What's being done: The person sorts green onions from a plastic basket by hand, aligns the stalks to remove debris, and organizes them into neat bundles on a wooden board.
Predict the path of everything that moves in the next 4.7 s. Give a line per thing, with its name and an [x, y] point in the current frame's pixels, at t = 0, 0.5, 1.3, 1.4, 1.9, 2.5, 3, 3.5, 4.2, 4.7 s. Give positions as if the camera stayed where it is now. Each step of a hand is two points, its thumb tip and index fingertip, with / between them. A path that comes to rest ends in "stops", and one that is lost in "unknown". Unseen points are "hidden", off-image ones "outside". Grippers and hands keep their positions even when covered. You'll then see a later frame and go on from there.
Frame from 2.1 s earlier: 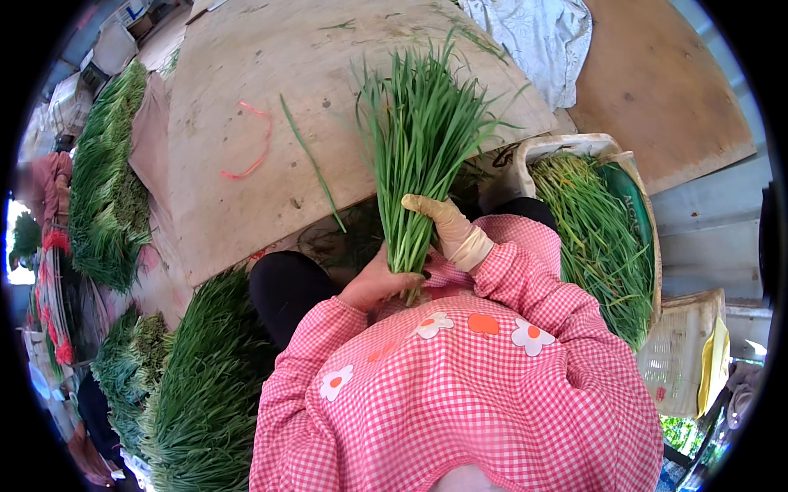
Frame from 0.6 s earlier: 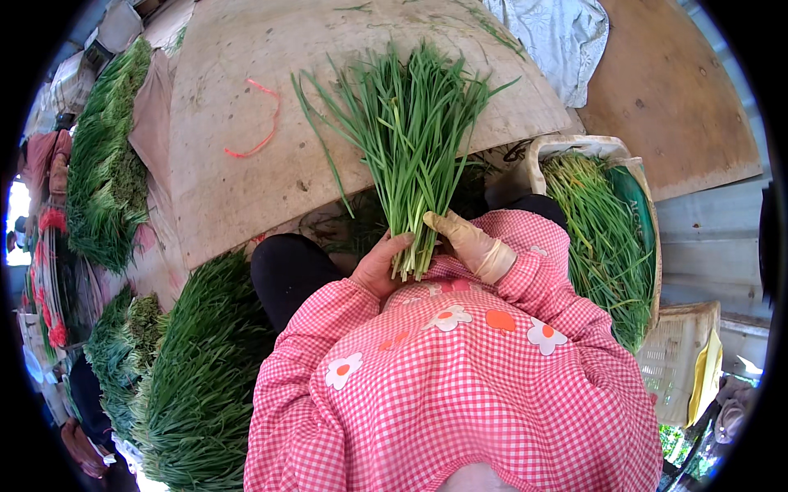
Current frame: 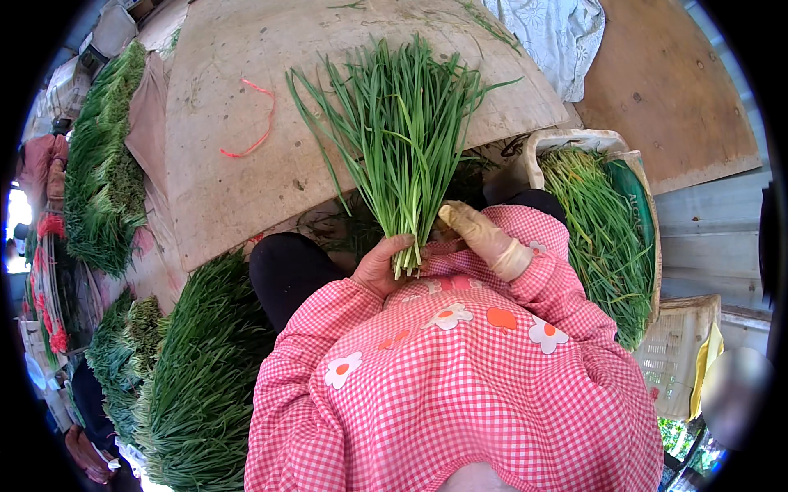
yellowish green onion stalk: hidden hidden [374, 252] [357, 238] hidden hidden hidden hidden hidden hidden
left hand: [408, 237]/[421, 233] [413, 240]/[422, 232] [417, 239]/[425, 229] [415, 238]/[424, 226] [405, 238]/[416, 226] [413, 246]/[422, 233] [419, 240]/[424, 223] [423, 249]/[420, 221] [416, 251]/[422, 223] [414, 255]/[415, 231]
right hand: [444, 211]/[433, 210] [422, 212]/[434, 213] [398, 306]/[409, 298] [415, 305]/[424, 296] [492, 189]/[491, 178] [474, 163]/[473, 151] [524, 158]/[520, 140] [412, 225]/[417, 214] [630, 72]/[635, 81] [455, 152]/[466, 130]

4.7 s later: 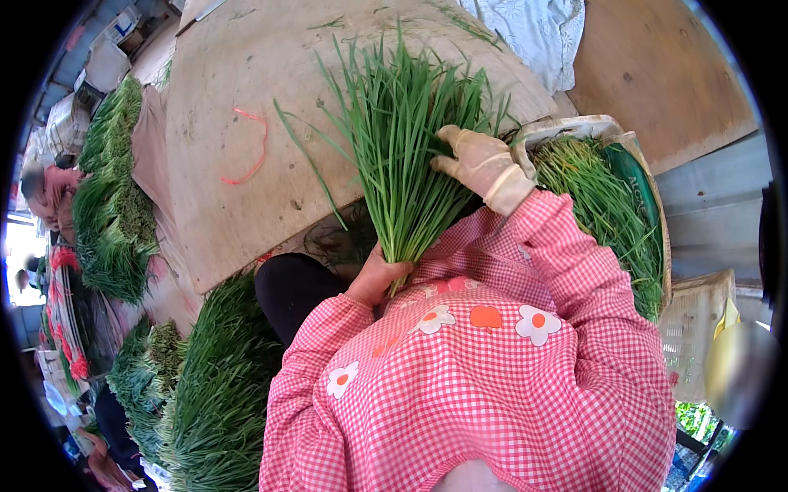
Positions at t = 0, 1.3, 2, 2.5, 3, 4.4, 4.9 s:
bunch of slender green onions: [406, 160] [408, 156] [348, 146] [343, 130] [367, 40] [252, 208] [272, 234]
left hand: [413, 262]/[413, 239] [430, 250]/[449, 253] [409, 204]/[406, 184] [399, 182]/[393, 163] [392, 113]/[355, 62] [200, 204]/[202, 186] [225, 225]/[231, 201]
right hand: [442, 159]/[452, 135] [437, 213]/[398, 215] [406, 256]/[433, 215] [397, 195]/[388, 179] [346, 103]/[344, 62] [434, 187]/[426, 198] [396, 179]/[379, 164]

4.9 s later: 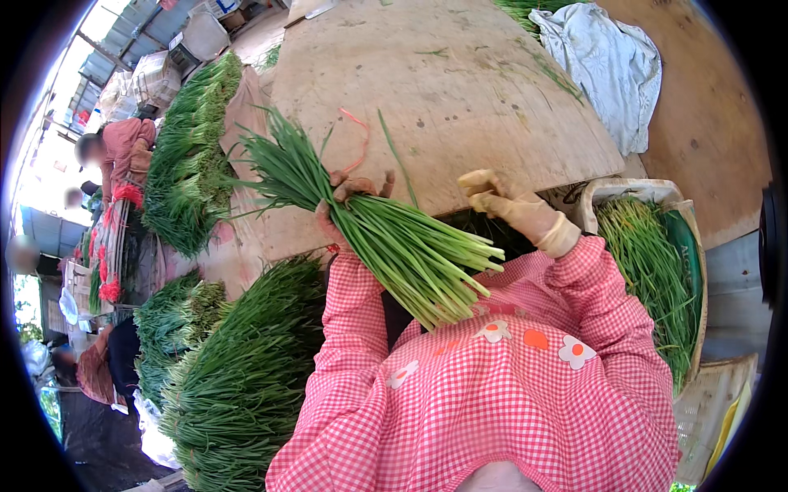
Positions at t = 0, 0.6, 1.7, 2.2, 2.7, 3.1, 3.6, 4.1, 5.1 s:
bunch of slender green onions: [363, 221] [391, 221] [386, 230] [387, 201] [339, 219] [322, 215] [324, 223] [334, 232] [317, 252]
left hand: [323, 202]/[335, 184] [358, 204]/[376, 182] [354, 206]/[380, 181] [375, 187]/[391, 175] [308, 198]/[324, 193] [277, 216]/[286, 205] [293, 218]/[302, 209] [306, 220]/[313, 213] [272, 241]/[285, 229]
right hand: [477, 201]/[466, 186] [410, 187]/[412, 185] [501, 140]/[494, 143] [444, 202]/[440, 209] [453, 218]/[455, 237] [417, 214]/[416, 184] [440, 166]/[438, 169] [407, 208]/[410, 216] [543, 163]/[531, 170]

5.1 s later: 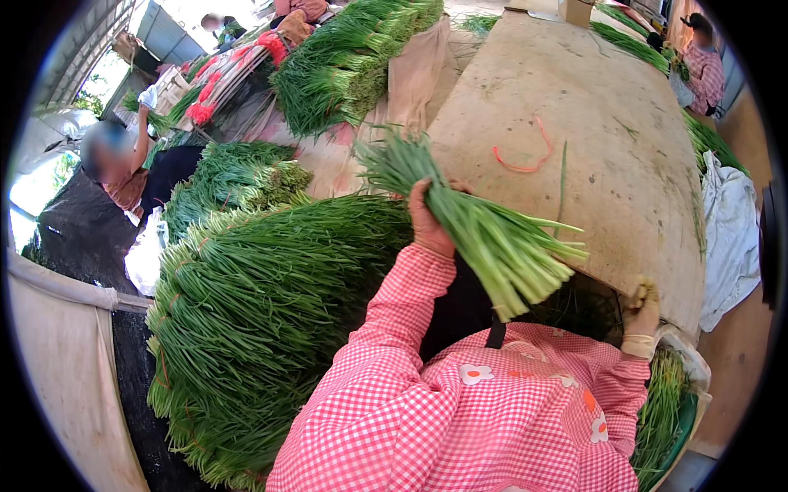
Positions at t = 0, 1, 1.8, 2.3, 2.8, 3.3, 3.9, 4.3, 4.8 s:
bunch of slender green onions: [462, 219] [409, 232] [411, 221] [435, 197] [542, 163] [548, 169] stops
red plastic string: [539, 162] [539, 162] [532, 154] [523, 183] [584, 192] [583, 199] [503, 181] stops
single long green onion leaf: [561, 197] [559, 199] [629, 207] stops
left hand: [429, 179]/[446, 178] [369, 190]/[386, 177] [381, 181]/[398, 173] [415, 153]/[434, 151] [549, 147]/[544, 152] [480, 156]/[479, 149] [493, 176]/[493, 167] [494, 167]/[489, 165] [490, 176]/[489, 162]
right hand: [651, 284]/[640, 282] [535, 238]/[537, 229] [505, 191]/[514, 166] [531, 191]/[527, 168] [566, 212]/[567, 201] [585, 222]/[585, 210] [556, 235]/[560, 236] [582, 226]/[588, 215] [606, 242]/[608, 227]

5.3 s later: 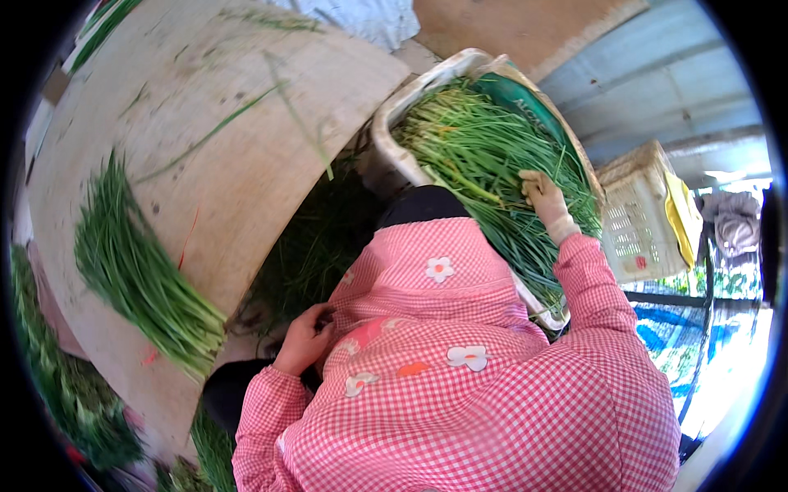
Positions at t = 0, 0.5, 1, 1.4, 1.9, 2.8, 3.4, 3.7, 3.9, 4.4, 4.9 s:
bunch of broad green onions: hidden [474, 156] [500, 148] [501, 175] [540, 216] [515, 188] [504, 204] [516, 209] [557, 198] [661, 164] [452, 119]
left hand: [332, 327]/[334, 309] [336, 303]/[333, 289] [462, 184]/[422, 122] [494, 180]/[471, 125] [516, 247]/[513, 170] [498, 191]/[481, 154] [485, 198]/[480, 175] [494, 206]/[490, 185] [485, 181]/[478, 170] [452, 132]/[401, 134] [360, 174]/[425, 159]
right hand: [528, 187]/[523, 176] [477, 180]/[490, 127] [520, 178]/[545, 142] [512, 220]/[514, 172] [573, 116]/[532, 111] [517, 190]/[513, 126] [500, 211]/[482, 144] [512, 204]/[510, 169] [546, 183]/[547, 155] [689, 129]/[697, 118] [425, 287]/[422, 284]

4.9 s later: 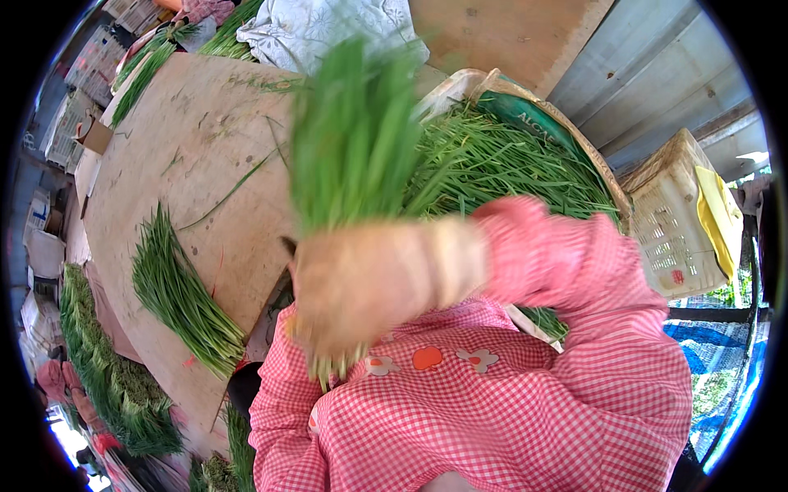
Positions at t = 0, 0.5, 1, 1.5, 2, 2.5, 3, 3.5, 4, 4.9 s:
bunch of broad green onions: [351, 184] [254, 253] [252, 243] [240, 248] [246, 248] [251, 239] [200, 220] [170, 202] [164, 217] [205, 299]
left hand: [296, 238]/[363, 213] [246, 294]/[264, 260] [252, 286]/[262, 267] [241, 291]/[254, 274] [243, 285]/[260, 271] [269, 283]/[279, 255] [256, 268]/[231, 226] [202, 207]/[156, 159] [132, 189]/[131, 176] [133, 330]/[138, 307]
right hand: [329, 323]/[326, 321] [403, 152]/[406, 134] [425, 154]/[443, 139] [462, 178]/[455, 161] [439, 155]/[441, 132] [340, 270]/[325, 229] [175, 230]/[176, 210] [126, 196]/[128, 175] [127, 199]/[127, 184] [431, 233]/[444, 268]

